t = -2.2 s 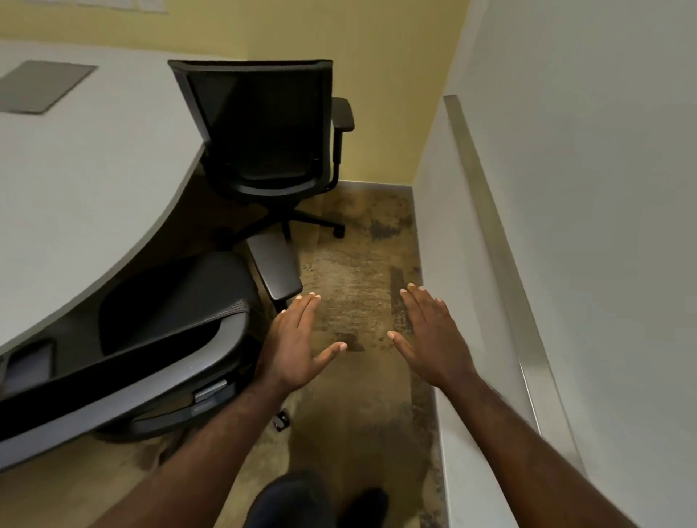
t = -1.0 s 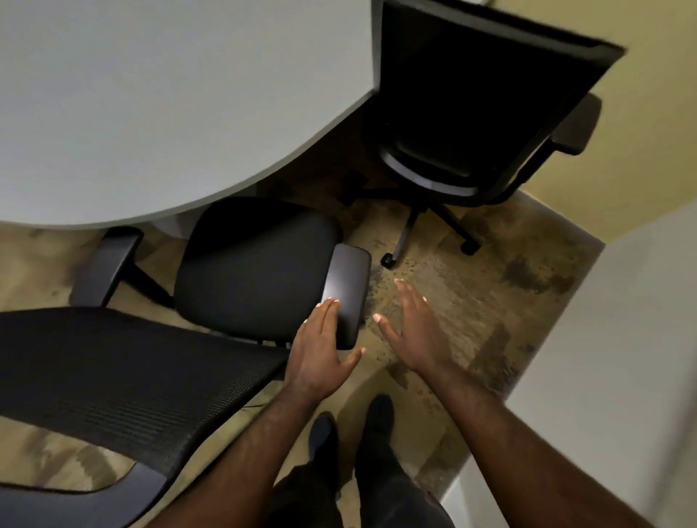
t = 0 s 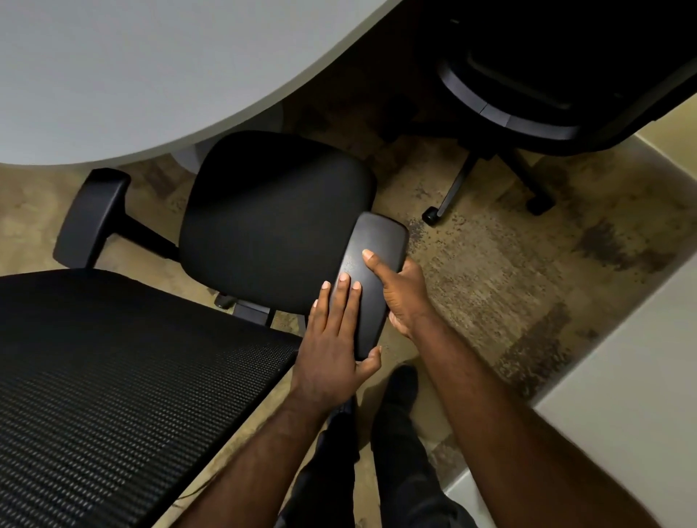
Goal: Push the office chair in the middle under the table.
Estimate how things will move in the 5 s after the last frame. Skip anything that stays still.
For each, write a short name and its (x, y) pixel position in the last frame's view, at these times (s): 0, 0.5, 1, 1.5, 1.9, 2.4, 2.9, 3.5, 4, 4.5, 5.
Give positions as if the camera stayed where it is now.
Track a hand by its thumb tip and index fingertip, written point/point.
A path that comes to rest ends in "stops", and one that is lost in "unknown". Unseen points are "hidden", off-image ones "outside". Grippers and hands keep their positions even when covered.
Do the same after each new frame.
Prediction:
black mesh-back office chair: (212, 305) (212, 305) (212, 305) (212, 305) (212, 305) (212, 305) (212, 305) (197, 295) (218, 277) (240, 242) (240, 206)
left hand: (377, 348)/(351, 284) (376, 345)/(353, 285) (375, 347)/(354, 290) (372, 335)/(351, 278) (342, 312)/(344, 237) (281, 334)/(248, 216) outside outside outside outside outside
right hand: (364, 254)/(372, 254) (363, 261)/(372, 259) (361, 267)/(372, 268) (369, 283)/(404, 264) (393, 287)/(405, 251) (347, 300)/(387, 211) unknown

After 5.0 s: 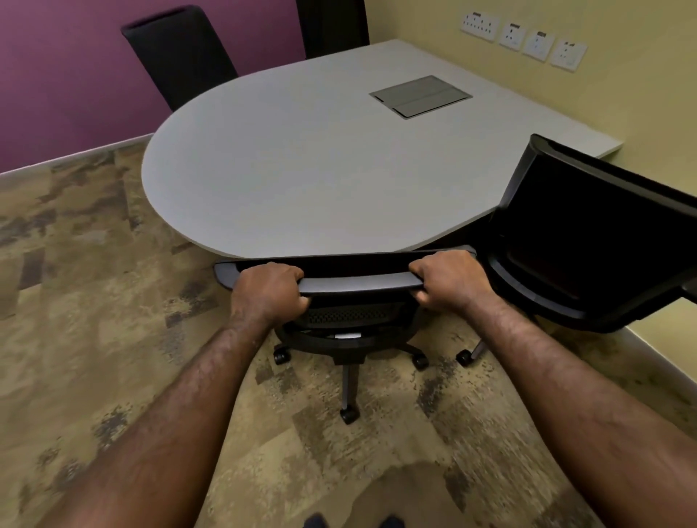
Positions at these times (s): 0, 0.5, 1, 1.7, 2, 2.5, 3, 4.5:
black mesh-back office chair: (348, 310) (350, 307) (356, 315) (364, 315) (364, 305) (368, 300) (375, 295) (319, 308)
left hand: (303, 295)/(294, 293) (318, 287)/(308, 282) (321, 307)/(309, 306) (327, 299)/(314, 298) (327, 283)/(317, 280) (337, 276)/(326, 274) (347, 266)/(337, 264) (239, 292)/(229, 289)
right hand: (411, 290)/(420, 282) (424, 277)/(431, 267) (444, 294)/(453, 283) (449, 292)/(458, 283) (445, 273)/(455, 263) (455, 268)/(464, 260) (464, 261)/(474, 250) (364, 286)/(373, 277)

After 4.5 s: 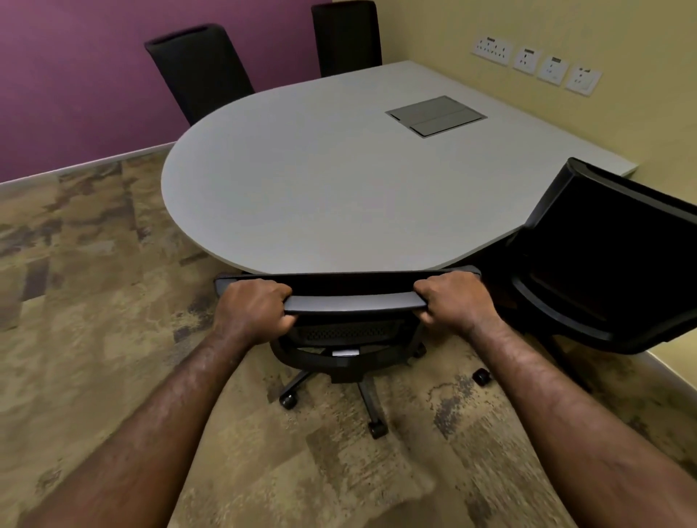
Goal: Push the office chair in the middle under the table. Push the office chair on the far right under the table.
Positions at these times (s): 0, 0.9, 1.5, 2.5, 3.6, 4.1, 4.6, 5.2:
black mesh-back office chair: (346, 327) (330, 308) (328, 297) (329, 296) (329, 296) (329, 296) hidden hidden
left hand: (289, 315)/(279, 311) (258, 272)/(251, 269) (257, 257)/(250, 255) (280, 265)/(262, 244) (611, 221)/(592, 153) outside outside outside
right hand: (418, 310)/(427, 301) (376, 277)/(387, 272) (371, 262)/(381, 258) (362, 271)/(377, 235) outside outside outside outside

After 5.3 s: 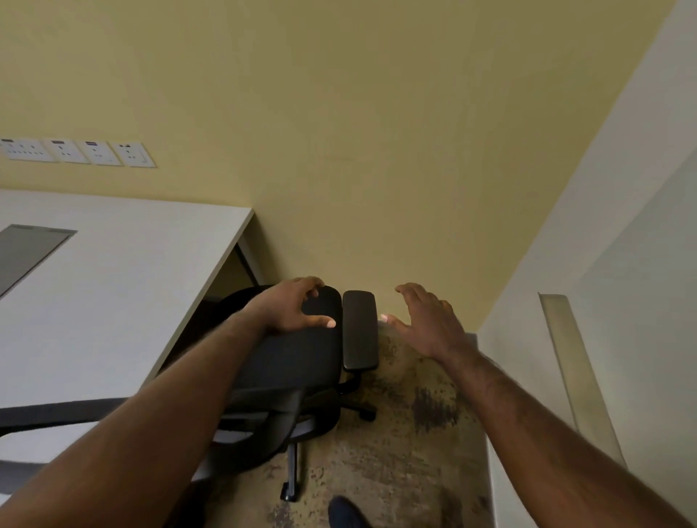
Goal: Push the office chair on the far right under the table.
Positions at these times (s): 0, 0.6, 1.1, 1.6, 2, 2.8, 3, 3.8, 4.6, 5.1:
left hand: (335, 321)/(323, 283) (349, 325)/(337, 303) (360, 350)/(341, 314) (370, 348)/(345, 321) (366, 359)/(345, 339) (356, 354)/(334, 329) (351, 329)/(330, 301) (265, 334)/(252, 296) (65, 494)/(39, 492) (97, 500)/(60, 493)
right hand: (383, 314)/(398, 287) (363, 310)/(375, 293) (347, 310)/(361, 306) (344, 315)/(358, 310) (345, 323)/(360, 320) (346, 331)/(363, 304) (344, 311)/(355, 282) (295, 309)/(310, 270) (153, 498)/(193, 464) (230, 446)/(242, 444)

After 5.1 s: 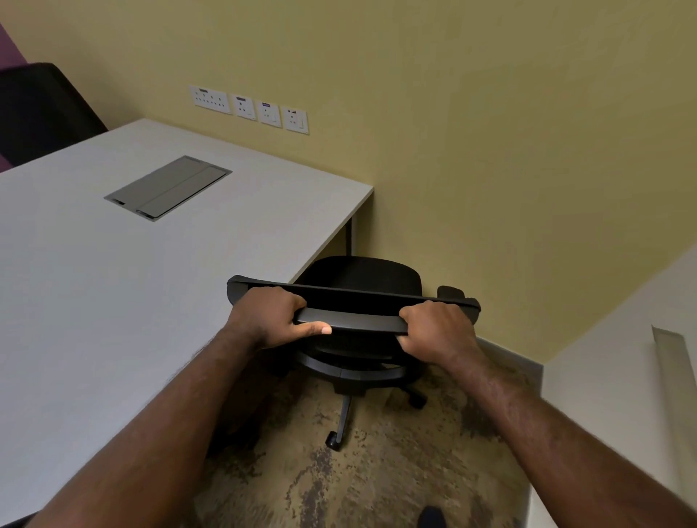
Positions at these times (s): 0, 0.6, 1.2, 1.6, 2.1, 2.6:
black mesh-back office chair: (354, 332) (351, 324) (336, 311) (332, 298) (321, 286) (316, 285)
left hand: (329, 327)/(290, 322) (379, 314)/(334, 322) (392, 271)/(351, 291) (383, 239)/(349, 264) (372, 208)/(344, 236) (371, 196)/(347, 223)
right hand: (398, 334)/(414, 333) (431, 300)/(436, 294) (423, 255)/(425, 248) (405, 228)/(403, 224) (386, 203)/(383, 200) (380, 192)/(372, 191)

